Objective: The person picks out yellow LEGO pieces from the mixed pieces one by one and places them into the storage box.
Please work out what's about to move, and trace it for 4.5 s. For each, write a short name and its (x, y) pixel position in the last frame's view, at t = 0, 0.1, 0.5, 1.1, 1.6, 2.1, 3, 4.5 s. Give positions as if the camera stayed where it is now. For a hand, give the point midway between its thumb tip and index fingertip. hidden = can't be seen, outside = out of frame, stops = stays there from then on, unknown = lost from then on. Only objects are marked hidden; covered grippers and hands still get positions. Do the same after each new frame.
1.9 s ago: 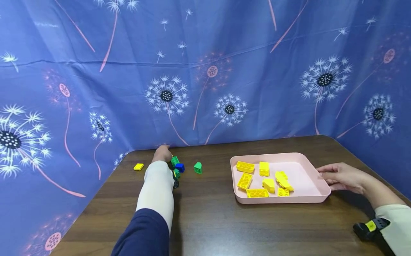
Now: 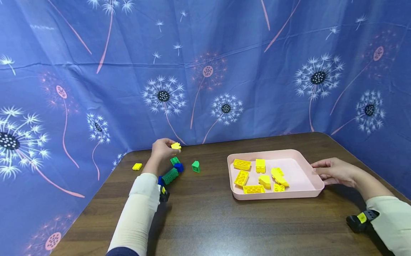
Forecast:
small yellow LEGO brick: (176, 146) (179, 147) (193, 150) (217, 153) (246, 153) (269, 153) (280, 155) (276, 167)
left hand: (180, 149) (184, 149) (199, 154) (223, 156) (254, 157) (278, 157) (286, 157) (271, 161)

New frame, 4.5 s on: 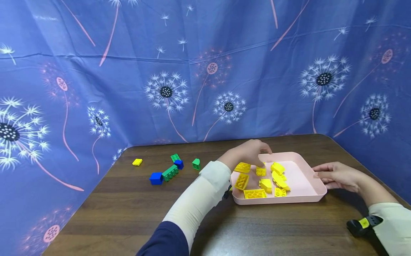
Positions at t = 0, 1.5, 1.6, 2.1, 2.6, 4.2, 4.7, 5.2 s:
left hand: (274, 162) (199, 165) (193, 166) (174, 165) (157, 159) (141, 169) stops

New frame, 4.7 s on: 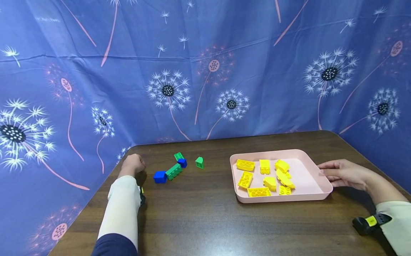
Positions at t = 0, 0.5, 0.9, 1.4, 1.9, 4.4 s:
flat yellow LEGO piece: hidden (141, 161) (146, 160) (168, 157) (196, 160) hidden
left hand: (143, 168) (144, 166) (150, 164) (173, 161) (203, 163) unknown

